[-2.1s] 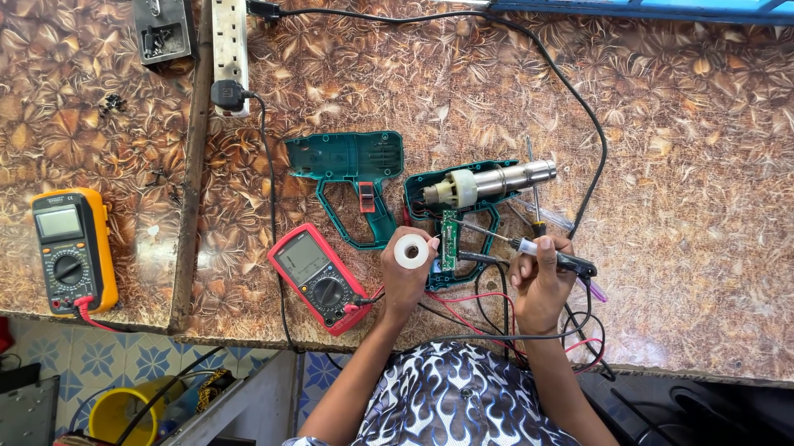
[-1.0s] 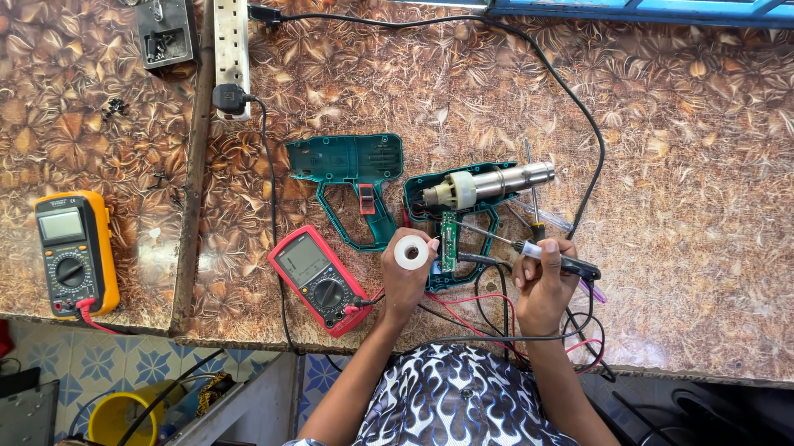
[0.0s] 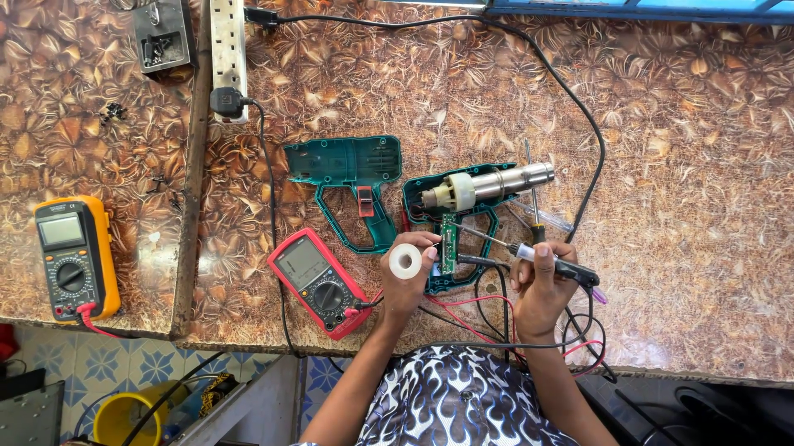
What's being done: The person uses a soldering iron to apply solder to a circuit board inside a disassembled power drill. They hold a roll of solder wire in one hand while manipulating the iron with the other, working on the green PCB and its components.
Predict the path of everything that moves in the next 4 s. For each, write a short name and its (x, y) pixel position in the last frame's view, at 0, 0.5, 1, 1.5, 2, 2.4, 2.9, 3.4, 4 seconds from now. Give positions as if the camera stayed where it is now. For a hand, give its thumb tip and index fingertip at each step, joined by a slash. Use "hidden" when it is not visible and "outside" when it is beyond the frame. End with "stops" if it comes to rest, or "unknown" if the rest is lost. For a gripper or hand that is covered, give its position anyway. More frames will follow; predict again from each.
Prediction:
soldering iron: (532, 255) (530, 256) (529, 265) (485, 288) (482, 287) (480, 289) (482, 287) (521, 270) (525, 266)
right hand: (547, 245)/(539, 250) (545, 246)/(540, 255) (540, 259)/(544, 261) (478, 294)/(483, 295) (474, 296)/(478, 296) (473, 298)/(476, 299) (471, 294)/(474, 296) (530, 263)/(533, 270) (534, 256)/(537, 263)

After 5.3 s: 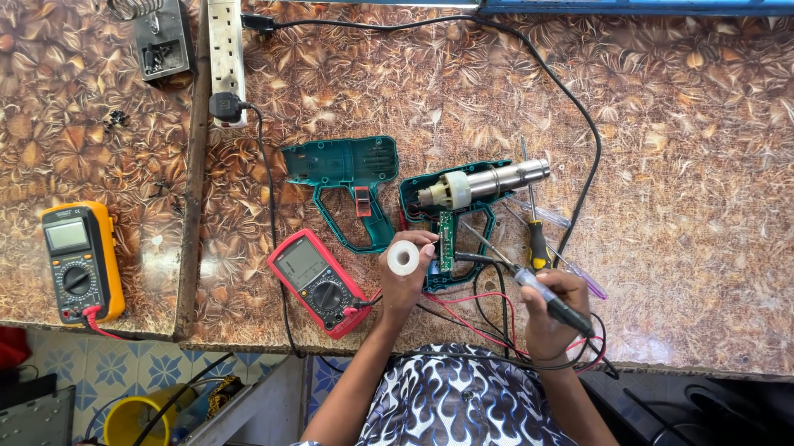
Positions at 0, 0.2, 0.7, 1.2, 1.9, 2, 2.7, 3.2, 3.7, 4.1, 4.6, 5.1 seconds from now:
soldering iron: (528, 281) (537, 271) (523, 286) (497, 294) (495, 292) (495, 292) (499, 287) (512, 275) (513, 273) (520, 270) (537, 220) (536, 202)
right hand: (531, 284)/(545, 277) (539, 277)/(548, 271) (509, 299)/(509, 304) (494, 307)/(486, 313) (492, 305)/(484, 312) (492, 304)/(486, 313) (500, 302)/(489, 308) (516, 288)/(507, 279) (517, 287)/(509, 277) (527, 282)/(519, 272) (568, 208)/(541, 212) (573, 179)/(541, 190)

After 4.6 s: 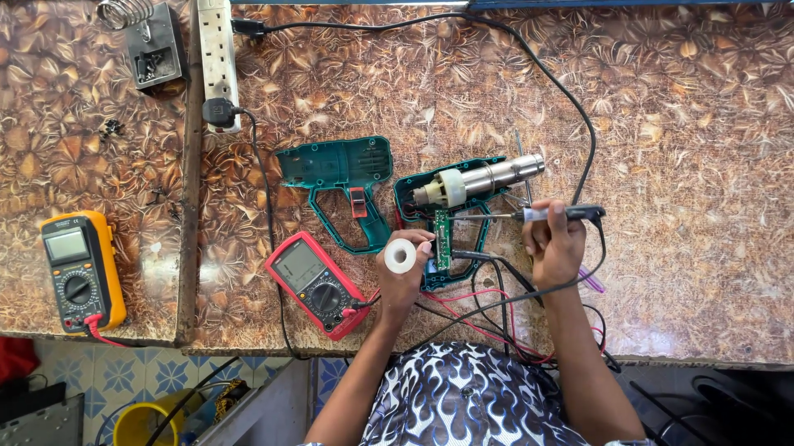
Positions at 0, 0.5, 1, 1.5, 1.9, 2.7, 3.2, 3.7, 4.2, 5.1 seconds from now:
soldering iron: (531, 216) (530, 198) (529, 188) (525, 187) (522, 187) (522, 190) (524, 193) stops
right hand: (561, 203)/(535, 208) (566, 173)/(535, 186) (570, 166)/(537, 176) (557, 165)/(529, 176) (548, 165)/(524, 176) (542, 170)/(528, 179) (541, 178)/(530, 184) (552, 177)/(540, 184) stops

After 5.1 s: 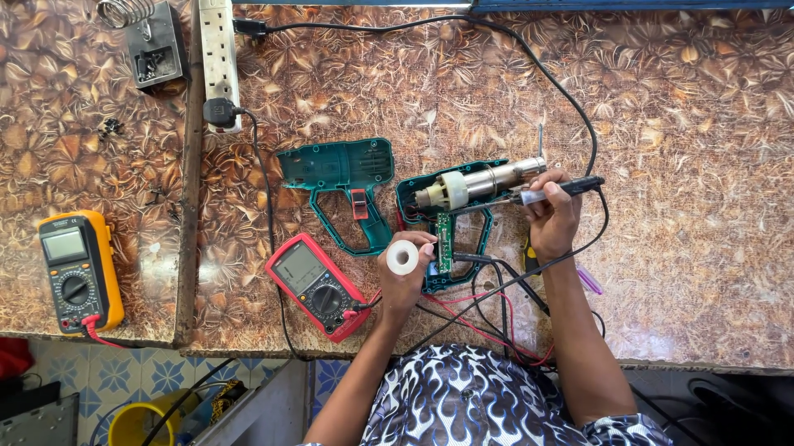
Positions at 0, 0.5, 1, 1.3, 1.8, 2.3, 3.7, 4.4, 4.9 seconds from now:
soldering iron: (530, 197) (542, 222) (532, 245) (527, 256) (523, 258) (521, 261) (576, 257) (682, 283) (479, 281)
white solder wire spool: (402, 258) (400, 256) (401, 257) (401, 257) (401, 257) (401, 257) (401, 260) (404, 260) (420, 331)
left hand: (430, 242)/(429, 247) (427, 241)/(427, 246) (429, 242)/(428, 248) (429, 242)/(428, 247) (429, 242)/(428, 247) (430, 242)/(429, 246) (429, 245)/(429, 249) (430, 248)/(432, 249) (460, 349)/(479, 329)
right hand: (547, 183)/(538, 188) (558, 220)/(558, 212) (538, 262)/(535, 262) (532, 272)/(529, 277) (522, 272)/(521, 281) (521, 273)/(520, 287) (573, 273)/(569, 271) (663, 297)/(654, 272) (476, 313)/(471, 274)

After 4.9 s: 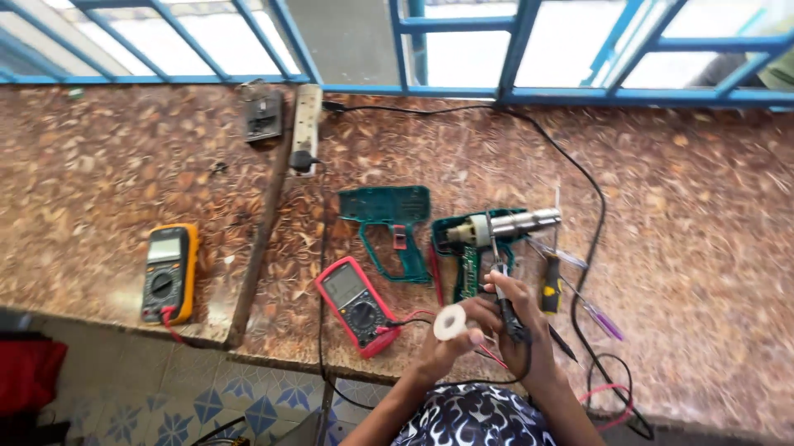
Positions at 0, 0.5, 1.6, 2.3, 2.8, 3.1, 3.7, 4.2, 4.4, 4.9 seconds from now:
soldering iron: (501, 282) (456, 263) (240, 209) (236, 134) (250, 124) (242, 129) stops
white solder wire spool: (449, 322) (413, 318) (179, 247) (190, 155) (208, 157) (199, 179) (291, 252) (355, 248) stops
left hand: (483, 335)/(499, 328) (441, 327)/(468, 315) (221, 248)/(227, 248) (219, 148)/(224, 147) (234, 148)/(241, 137) (220, 163)/(225, 152) (311, 229)/(315, 228) (369, 254)/(354, 233) (371, 257)/(352, 234) (372, 250)/(353, 238)
right hand: (497, 315)/(495, 279) (462, 323)/(451, 263) (515, 304)/(508, 279) (522, 308)/(517, 282) (524, 304)/(515, 284) (520, 304)/(508, 287) (515, 305)/(501, 291) (522, 312)/(511, 292) (515, 304)/(509, 282) (499, 299)/(492, 279)

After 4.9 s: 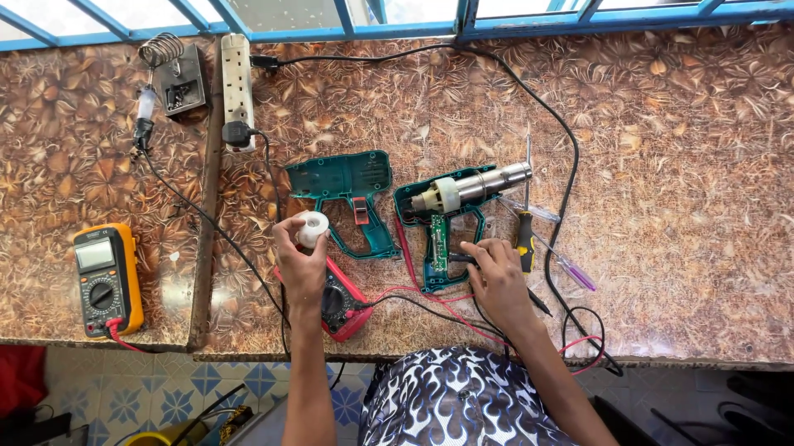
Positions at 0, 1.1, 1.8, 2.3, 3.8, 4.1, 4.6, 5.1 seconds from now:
black power cord with rubber sleeve: (463, 258) (468, 262) (452, 295) (451, 300) (446, 293) (448, 301) stops
left hand: (327, 232)/(302, 222) (442, 276)/(438, 265) (439, 277)/(436, 267) (432, 280)/(435, 268) (449, 270)/(435, 270) (444, 276)/(436, 271) (443, 274)/(436, 259) (449, 270)/(433, 221)
right hand: (470, 264)/(461, 244) (475, 266)/(467, 255) (453, 308)/(463, 302) (444, 301)/(456, 313) (445, 303)/(459, 313) (471, 266)/(475, 252) (457, 273)/(459, 262) (454, 274)/(453, 261)

